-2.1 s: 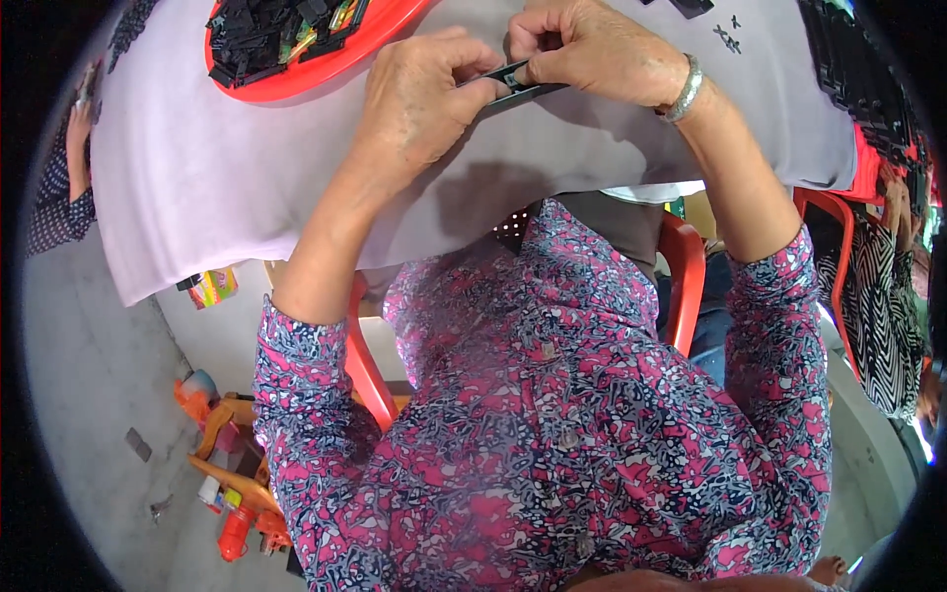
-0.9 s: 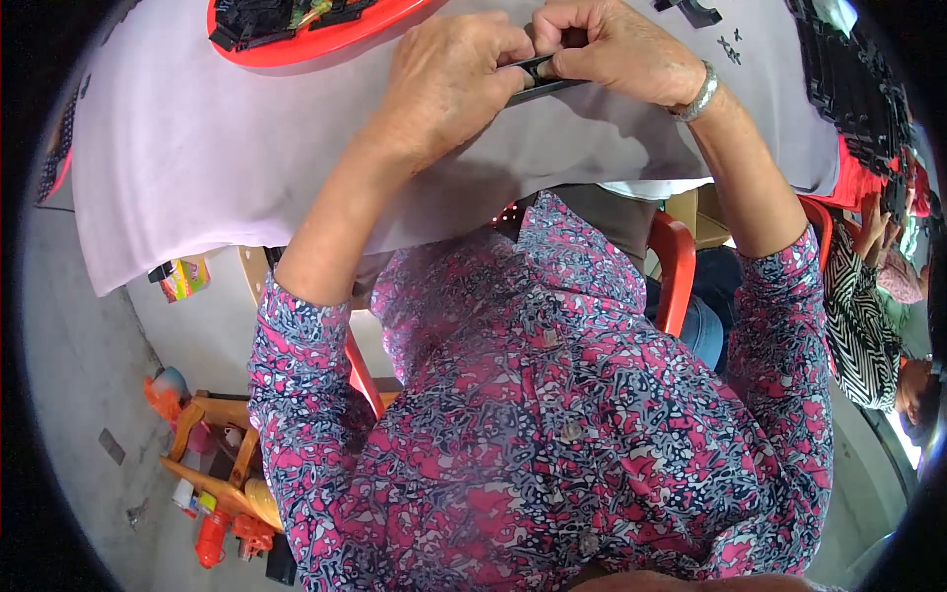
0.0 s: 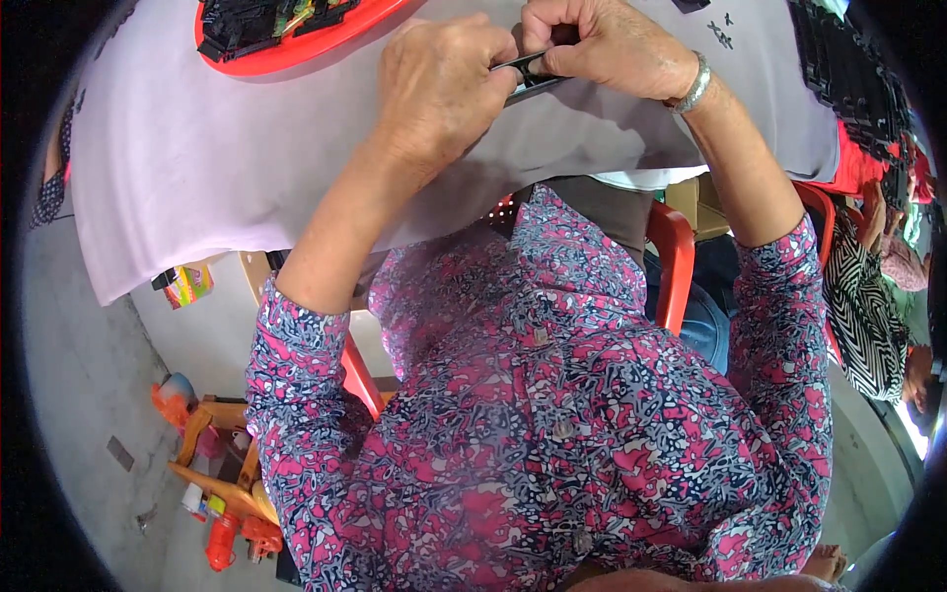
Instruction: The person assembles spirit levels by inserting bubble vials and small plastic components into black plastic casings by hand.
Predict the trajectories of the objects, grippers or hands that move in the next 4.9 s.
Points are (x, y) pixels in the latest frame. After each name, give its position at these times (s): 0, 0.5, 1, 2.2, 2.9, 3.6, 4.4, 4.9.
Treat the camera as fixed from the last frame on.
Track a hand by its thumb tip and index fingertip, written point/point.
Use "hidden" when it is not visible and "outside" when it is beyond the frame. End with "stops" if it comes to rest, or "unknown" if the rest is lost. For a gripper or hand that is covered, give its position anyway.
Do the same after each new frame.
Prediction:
black plastic level casing: (530, 75) (524, 73) (521, 68) (506, 51) (504, 52) (500, 56) stops
left hand: (501, 67)/(495, 55) (503, 67)/(509, 52) (496, 66)/(491, 61) (488, 73)/(490, 50) (486, 71)/(485, 41) (460, 41)/(460, 27) (478, 50)/(479, 36) (465, 51)/(473, 43)
right hand: (539, 67)/(543, 63) (536, 62)/(542, 55) (535, 61)/(536, 54) (528, 38)/(532, 36) (521, 40)/(527, 38) stops

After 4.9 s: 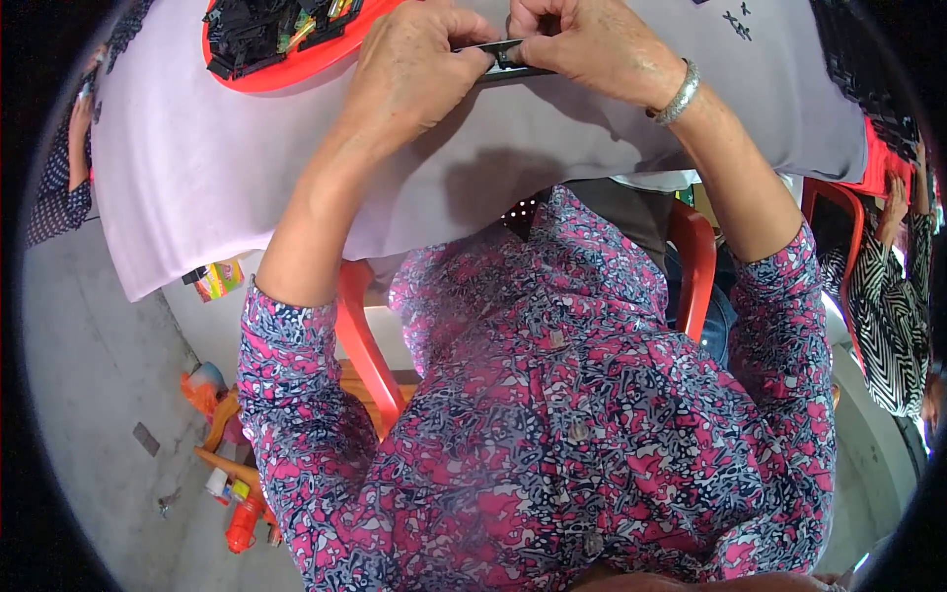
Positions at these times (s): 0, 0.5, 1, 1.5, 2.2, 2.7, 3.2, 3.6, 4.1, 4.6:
black plastic level casing: (503, 61) (505, 60) (508, 64) (513, 77) (548, 78) (549, 82) (551, 81) (547, 81) (544, 83) (537, 82)
left hand: (471, 56)/(479, 47) (486, 55)/(498, 48) (483, 55)/(500, 46) (487, 68)/(488, 54) (497, 73)/(494, 58) (508, 77)/(506, 63) (502, 75)/(505, 61) (499, 78)/(501, 62) (490, 82)/(499, 60) (487, 80)/(495, 61)
right hand: (525, 44)/(539, 44) (522, 42)/(538, 44) (524, 47)/(537, 49) (522, 63)/(534, 60) (596, 68)/(586, 69) (593, 72)/(592, 77) (595, 70)/(596, 73) (596, 70)/(594, 73) (596, 77)/(598, 79) (588, 74)/(593, 75)

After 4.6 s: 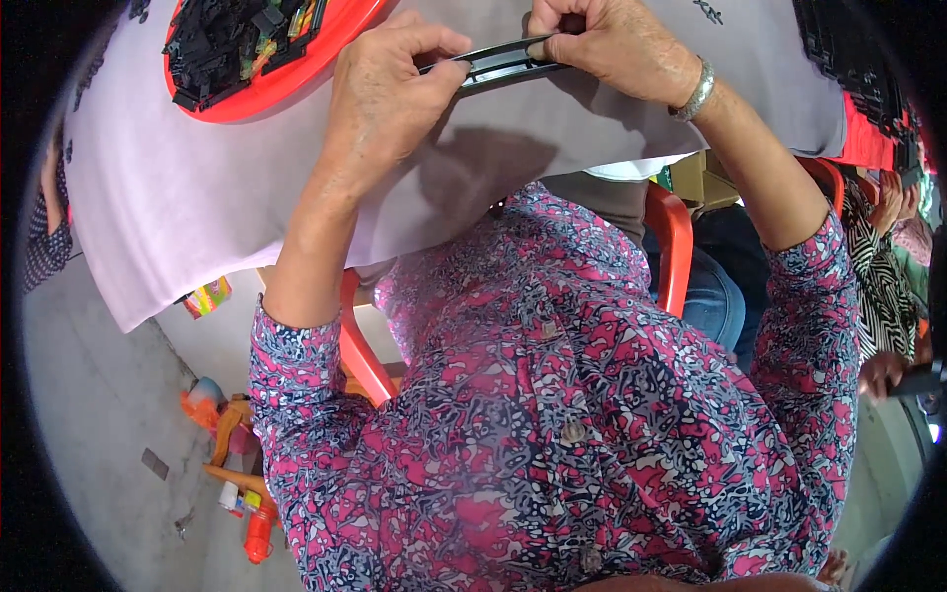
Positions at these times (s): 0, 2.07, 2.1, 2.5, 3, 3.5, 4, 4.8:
black plastic level casing: (499, 64) (485, 72) (484, 70) (489, 72) (489, 73) (494, 86) (496, 97) (497, 65)
left hand: (450, 66)/(456, 48) (457, 69)/(469, 52) (458, 67)/(471, 50) (464, 62)/(479, 50) (463, 60)/(480, 44) (467, 75)/(481, 62) (468, 92)/(484, 80) (465, 66)/(477, 58)
right hand: (549, 52)/(552, 52) (514, 54)/(521, 51) (510, 56)/(516, 52) (498, 55)/(503, 54) (499, 56)/(510, 56) (498, 70)/(513, 66) (495, 83)/(513, 77) (521, 57)/(513, 55)

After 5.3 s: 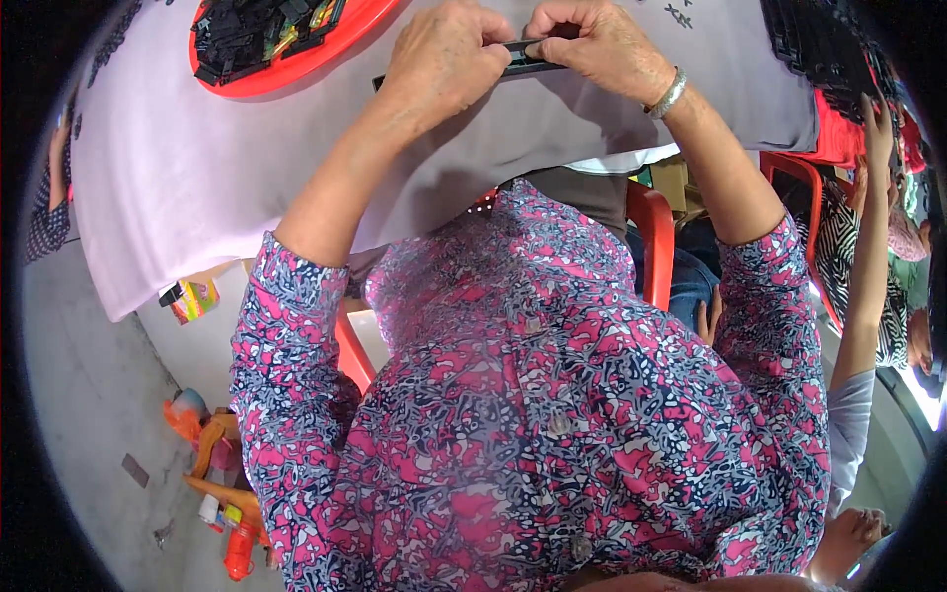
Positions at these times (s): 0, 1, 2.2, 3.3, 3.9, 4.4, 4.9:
black plastic level casing: (515, 61) (524, 90) (474, 90) (467, 100) (480, 98) (496, 81) (517, 76)
left hand: (491, 52)/(491, 48) (496, 73)/(499, 66) (448, 78)/(452, 76) (443, 82)/(454, 77) (463, 77)/(466, 68) (485, 95)/(485, 43) (480, 90)/(484, 57)
right hand: (542, 51)/(535, 54) (535, 63)/(549, 67) (489, 63)/(513, 65) (490, 65)/(512, 62) (497, 69)/(511, 65) (505, 66)/(509, 58) (569, 54)/(562, 27)

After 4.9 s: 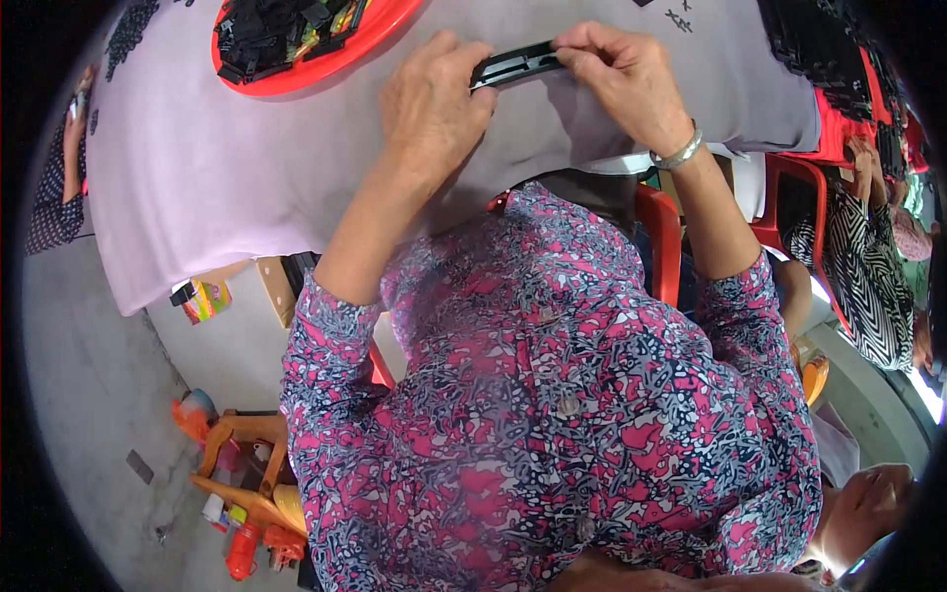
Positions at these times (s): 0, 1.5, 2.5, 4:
black plastic level casing: (515, 65) (173, 169) (174, 177) (174, 177)
black plastic level casing: outside outside outside (500, 46)
left hand: (486, 90)/(489, 59) (192, 201)/(167, 204) (398, 88)/(337, 34) (464, 72)/(460, 48)
right hand: (567, 55)/(560, 32) (569, 37)/(573, 34) outside/(603, 5) outside

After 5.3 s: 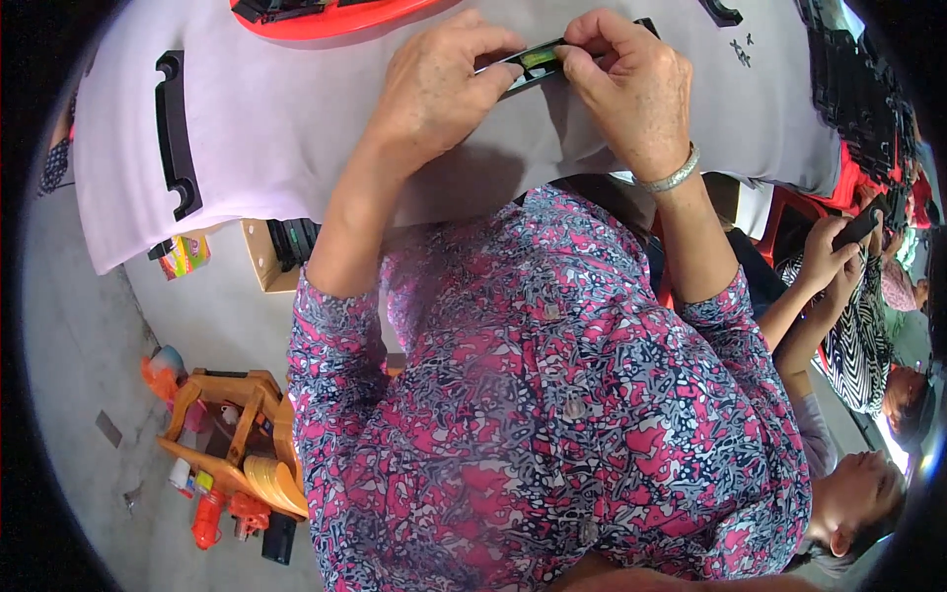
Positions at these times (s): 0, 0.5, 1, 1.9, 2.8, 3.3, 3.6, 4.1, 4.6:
black plastic level casing: (536, 65) (549, 57) (550, 55) (552, 55) (532, 67) (505, 78) (506, 76) (529, 63) (558, 57)
yellow-green bubble vial: (539, 58) (541, 56) (543, 54) (545, 50) (526, 62) (509, 73) (511, 72) (523, 59) (540, 59)
left hand: (507, 67)/(517, 45) (542, 51)/(531, 51) (527, 61)/(533, 52) (522, 50)/(515, 52) (493, 71)/(496, 50) (507, 91)/(503, 57) (504, 98)/(504, 56) (502, 95)/(491, 54) (539, 52)/(539, 35)
right hand: (576, 49)/(586, 42) (566, 47)/(570, 39) (550, 93)/(557, 51) (591, 25)/(593, 16) (572, 48)/(568, 43) (534, 53)/(538, 47) (532, 55)/(534, 54) (554, 25)/(567, 19) (571, 6)/(573, 13)

